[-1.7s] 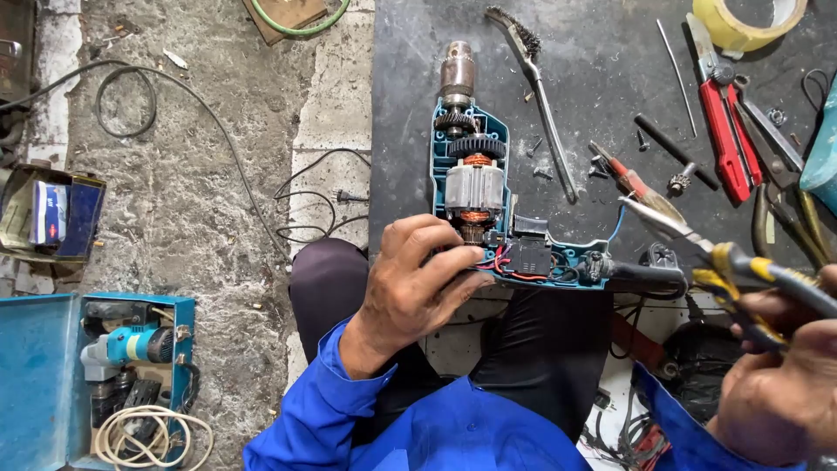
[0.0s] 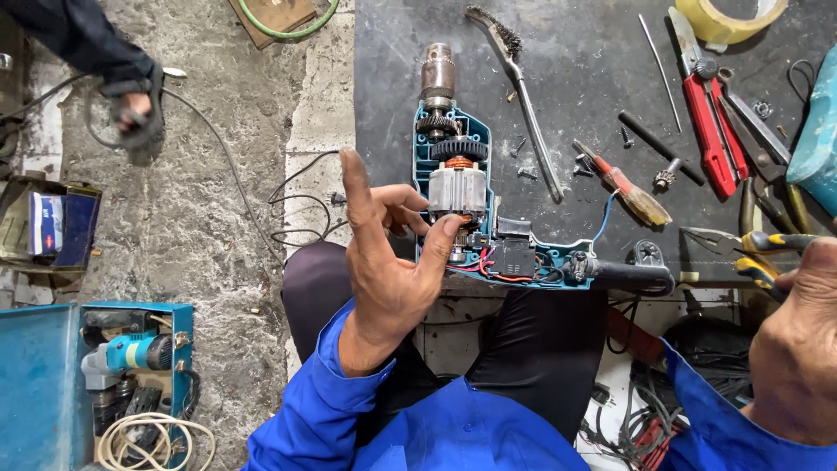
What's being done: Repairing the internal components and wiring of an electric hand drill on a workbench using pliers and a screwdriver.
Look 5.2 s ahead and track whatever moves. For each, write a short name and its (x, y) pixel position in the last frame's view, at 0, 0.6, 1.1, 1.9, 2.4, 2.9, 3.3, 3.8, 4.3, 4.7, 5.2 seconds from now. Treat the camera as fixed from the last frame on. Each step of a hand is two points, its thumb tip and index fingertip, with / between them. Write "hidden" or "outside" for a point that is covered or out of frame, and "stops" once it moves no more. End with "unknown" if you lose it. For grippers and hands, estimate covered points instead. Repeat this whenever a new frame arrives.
yellow and black needle-nose pliers: hidden (752, 247) (749, 245) (740, 231) (688, 199) (676, 200) stops
small red screwdriver with clear handle: (620, 182) (620, 182) (620, 182) (620, 182) (620, 182) (632, 177) (664, 208) (586, 242) (605, 211) (653, 209) (593, 276)
left hand: (451, 218)/(346, 159) (424, 226)/(390, 171) (430, 243)/(439, 234) (482, 277)/(478, 240) (481, 278)/(474, 243) (482, 276)/(476, 244) (480, 277)/(471, 243) (480, 275)/(478, 237) (481, 278)/(473, 243) (484, 277)/(482, 236) (439, 256)/(441, 247)

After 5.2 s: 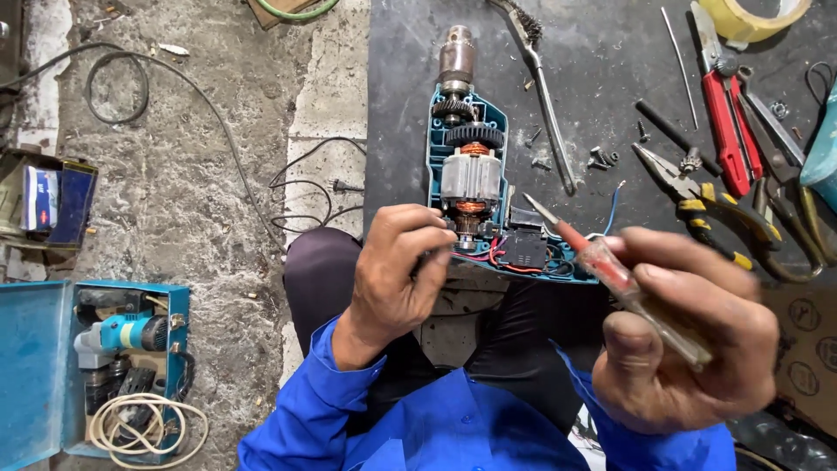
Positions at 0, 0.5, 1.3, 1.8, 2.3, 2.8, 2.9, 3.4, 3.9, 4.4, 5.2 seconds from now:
small red screwdriver with clear handle: (609, 270) (504, 291) (452, 283) (437, 300) (432, 286) (427, 293) (425, 293) (429, 286) (467, 308) (509, 304) (503, 304)
left hand: (446, 247)/(449, 238) (413, 233)/(436, 221) (412, 239)/(438, 229) (433, 240)/(449, 230) (421, 236)/(446, 229) (408, 239)/(434, 227) (407, 238)/(436, 228) (408, 238)/(435, 225) (422, 239)/(444, 227) (469, 258)/(447, 226) (466, 259)/(435, 216)
right hand: (626, 322)/(658, 282) (502, 323)/(519, 287) (421, 298)/(449, 266) (430, 292)/(430, 269) (426, 307)/(425, 300) (422, 301)/(427, 286) (426, 304)/(421, 291) (414, 312)/(415, 304) (447, 365)/(471, 349) (488, 330)/(515, 318) (483, 331)/(512, 316)

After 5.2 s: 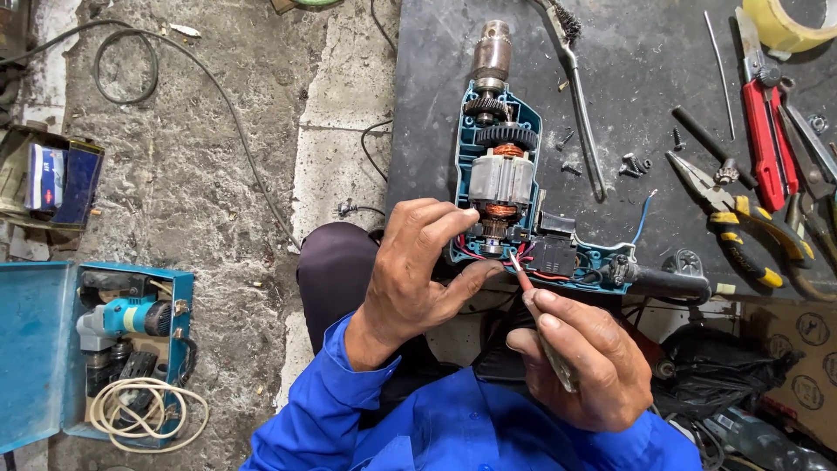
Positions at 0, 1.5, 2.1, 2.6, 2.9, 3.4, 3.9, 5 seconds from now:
small red screwdriver with clear handle: (539, 311) (659, 218) (660, 216) (659, 213) (659, 213) (657, 213) (650, 202) (646, 204)
left hand: (498, 262)/(469, 217) (467, 231)/(471, 235) (488, 254)/(482, 228) (482, 243)/(487, 228) (479, 242)/(490, 226) (480, 242)/(488, 223) (474, 235)/(483, 230) (458, 242)/(460, 247)
right hand: (512, 337)/(546, 324) (652, 219)/(656, 218) (659, 222)/(654, 219) (658, 224)/(654, 217) (658, 223)/(654, 218) (656, 225)/(651, 214) (654, 230)/(640, 203) (650, 231)/(630, 208)

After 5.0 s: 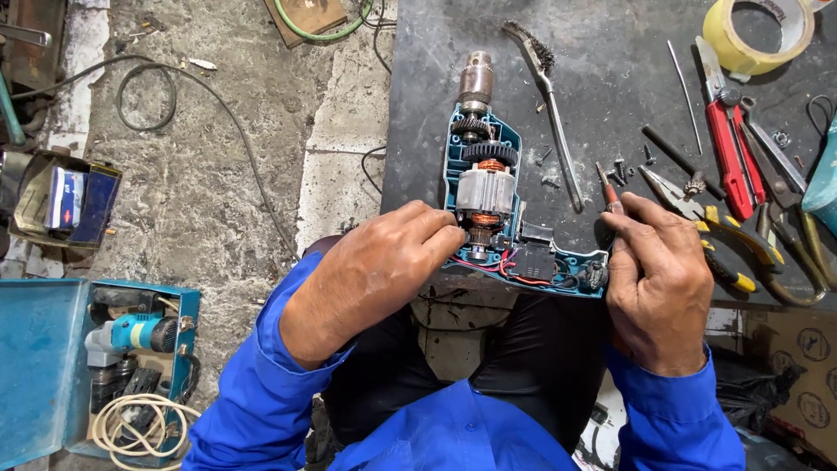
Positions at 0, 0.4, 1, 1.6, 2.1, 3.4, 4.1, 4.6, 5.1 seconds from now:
left hand: (444, 246)/(447, 250) (443, 241)/(453, 243) (442, 235)/(452, 242) (441, 236)/(452, 243) (441, 242)/(450, 250) (441, 241)/(453, 238) (470, 195)/(469, 158) (461, 208)/(472, 188) (458, 211)/(470, 199)
right hand: (623, 236)/(604, 215) (624, 236)/(605, 214) (623, 234)/(604, 215) (623, 235)/(603, 215) (622, 236)/(603, 214) (475, 281)/(485, 254) (461, 267)/(486, 221) (464, 265)/(483, 222) (506, 261)/(525, 223)

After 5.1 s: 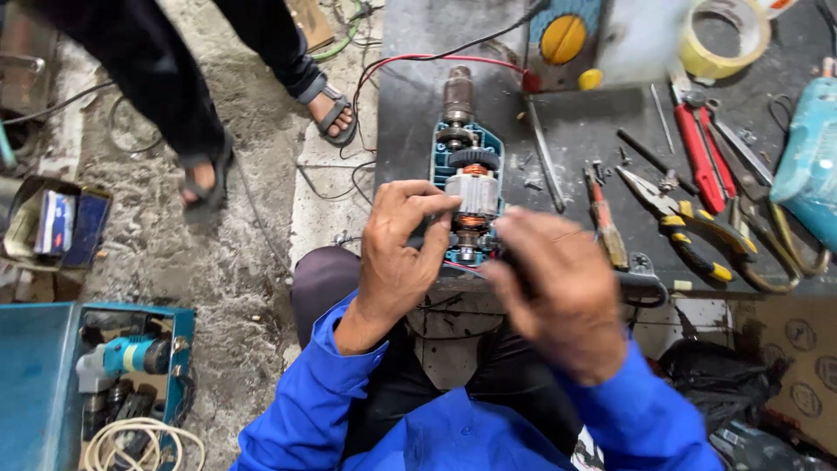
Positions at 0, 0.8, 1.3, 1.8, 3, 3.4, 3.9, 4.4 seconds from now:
left hand: (445, 213)/(456, 201) (449, 210)/(458, 201) (446, 212)/(457, 200) (445, 212)/(455, 201) (491, 211)/(463, 154) (503, 205)/(463, 122) (501, 206)/(469, 140) (502, 206)/(471, 142)
right hand: (494, 259)/(509, 221) (616, 97)/(619, 68) (677, 89)/(664, 70) (587, 101)/outside (815, 199)/(820, 144) (791, 240)/(826, 194) (766, 252)/(793, 219) (760, 247)/(781, 214)

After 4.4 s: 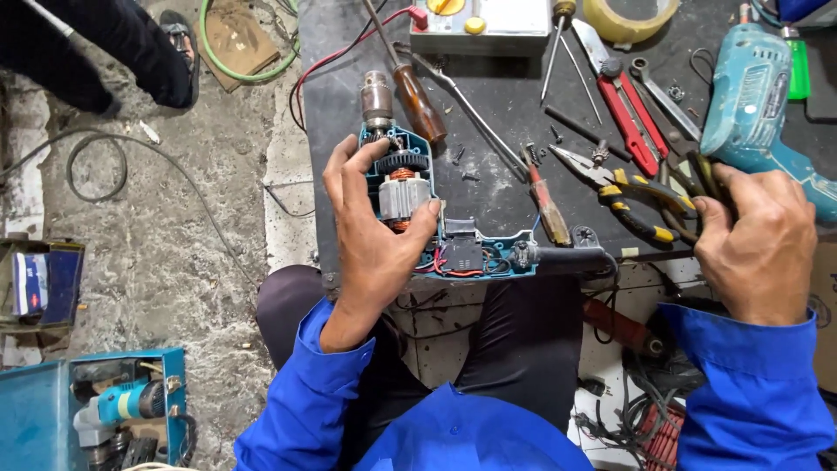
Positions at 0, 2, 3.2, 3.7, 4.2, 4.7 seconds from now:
opened teal electric drill with exposed motor: (404, 199) (410, 217) (404, 207) (403, 206) (394, 230) (397, 199)
left hand: (432, 205)/(389, 147) (429, 206)/(409, 191) (392, 181)/(364, 179) (302, 199)/(280, 204) (142, 278)/(138, 273) (336, 373)/(326, 367)

